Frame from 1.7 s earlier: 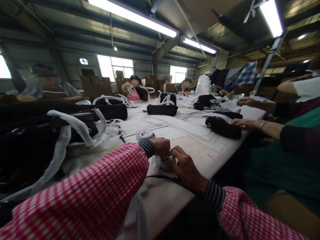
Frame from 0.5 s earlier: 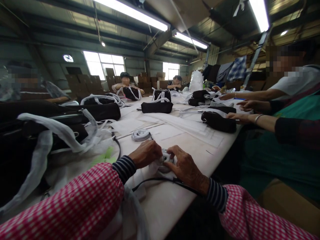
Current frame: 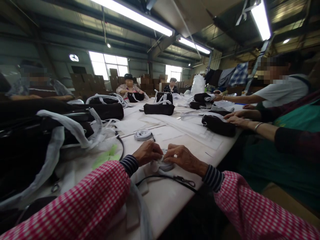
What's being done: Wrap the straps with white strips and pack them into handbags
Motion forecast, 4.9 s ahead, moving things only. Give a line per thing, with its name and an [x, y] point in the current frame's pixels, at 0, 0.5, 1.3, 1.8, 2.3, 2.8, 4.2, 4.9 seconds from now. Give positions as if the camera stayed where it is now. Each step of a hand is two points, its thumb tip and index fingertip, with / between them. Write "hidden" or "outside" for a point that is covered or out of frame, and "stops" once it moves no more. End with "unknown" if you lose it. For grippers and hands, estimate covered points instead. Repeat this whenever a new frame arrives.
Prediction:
left hand: [161, 157]/[163, 157] [157, 159]/[159, 160] [157, 161]/[158, 160] [157, 160]/[157, 159] [160, 157]/[156, 157] [160, 157]/[156, 157] [160, 157]/[160, 158] [158, 158]/[158, 162]
right hand: [164, 160]/[163, 163] [160, 160]/[161, 161] [159, 161]/[157, 153] [159, 162]/[156, 153] [162, 162]/[158, 153] [162, 162]/[158, 154] [161, 162]/[159, 153] [162, 158]/[160, 159]

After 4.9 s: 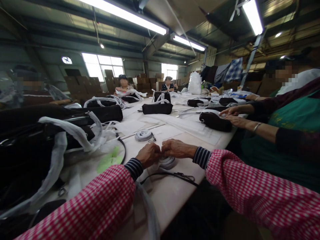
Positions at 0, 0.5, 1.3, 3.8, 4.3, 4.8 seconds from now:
coiled white-wrapped strap with metal clasps: [167, 161] [167, 161] [167, 160] [147, 149] stops
right hand: [164, 156]/[162, 158] [163, 157]/[164, 154] [161, 159]/[166, 152] outside outside unknown

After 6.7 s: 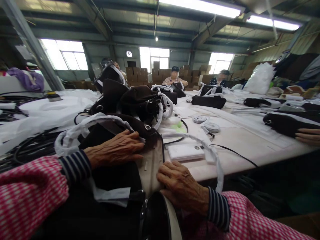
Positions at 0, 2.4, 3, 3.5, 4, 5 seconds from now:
black handbag with beige lining and white-wrapped handles: [113, 183] [122, 163] [120, 174] [115, 176] [114, 169] [129, 167]
small light green tag: hidden [174, 129] [176, 126] [153, 149] hidden hidden
right hand: [157, 195]/[159, 184] [175, 133]/[174, 133] [176, 127]/[176, 129] [154, 149]/[157, 151] [178, 128]/[177, 127] [165, 160]/[165, 159]

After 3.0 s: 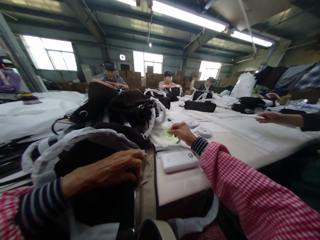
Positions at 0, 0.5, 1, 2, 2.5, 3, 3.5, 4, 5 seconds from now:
coiled white-wrapped strap with metal clasps: [204, 133] [204, 133] [204, 133] [204, 133] [204, 133] [203, 130] [202, 132] [196, 134] [193, 141]
black handbag with beige lining and white-wrapped handles: [102, 193] [97, 197] [97, 186] [116, 182] [119, 168] [122, 159] [118, 165] [114, 170] [117, 164]
small light green tag: [169, 132] [145, 158] hidden hidden hidden hidden hidden hidden hidden
left hand: [137, 176]/[141, 176] [137, 173]/[135, 175] [139, 171]/[132, 173] [150, 164]/[154, 160] [152, 155]/[153, 156] [154, 165]/[150, 164] unknown
right hand: [169, 133]/[169, 135] [145, 158]/[149, 160] [172, 134]/[170, 133] [158, 170]/[158, 169] [150, 158]/[151, 155] [198, 129]/[196, 129] [206, 136]/[201, 131] [200, 136]/[200, 134] [201, 128]/[206, 131]

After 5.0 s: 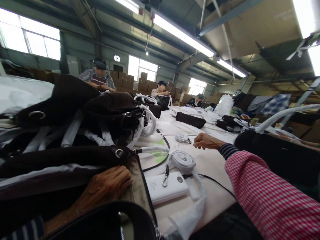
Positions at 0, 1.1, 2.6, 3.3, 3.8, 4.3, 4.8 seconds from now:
black handbag with beige lining and white-wrapped handles: [75, 197] [73, 198] [67, 227] [49, 237] [65, 224] [68, 219] [64, 219]
right hand: [191, 145]/[196, 149] [184, 142]/[184, 143] [149, 199]/[136, 200] [146, 215]/[142, 221] [187, 177]/[188, 186] [190, 180]/[192, 189] [176, 176]/[173, 176]

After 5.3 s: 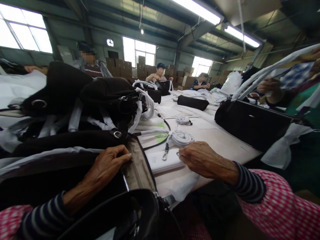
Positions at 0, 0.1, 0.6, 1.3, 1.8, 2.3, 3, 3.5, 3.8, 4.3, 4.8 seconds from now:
coiled white-wrapped strap with metal clasps: [182, 139] [182, 139] [176, 138] [146, 151] [145, 153] [145, 153] [146, 152] [141, 155] [139, 155] [158, 150] [174, 140]
black handbag with beige lining and white-wrapped handles: [82, 187] [83, 187] [82, 187] [78, 206] [79, 207] [80, 205] [81, 205] [81, 204] [74, 202] [85, 186] hidden
left hand: [131, 155]/[127, 162] [131, 155]/[127, 162] [131, 154]/[126, 162] [129, 156]/[126, 161] [129, 155]/[126, 160] [129, 155]/[127, 161] [129, 155]/[126, 161] [129, 161]/[131, 163] [126, 162]/[130, 165] [136, 147]/[129, 153] unknown
right hand: [181, 156]/[185, 161] [181, 154]/[186, 160] [170, 149]/[165, 147] [149, 160]/[154, 164] [150, 156]/[151, 161] [148, 157]/[149, 162] [148, 156]/[149, 161] [142, 157]/[143, 161] [139, 156]/[139, 159] [156, 144]/[158, 147] [139, 137]/[143, 137]

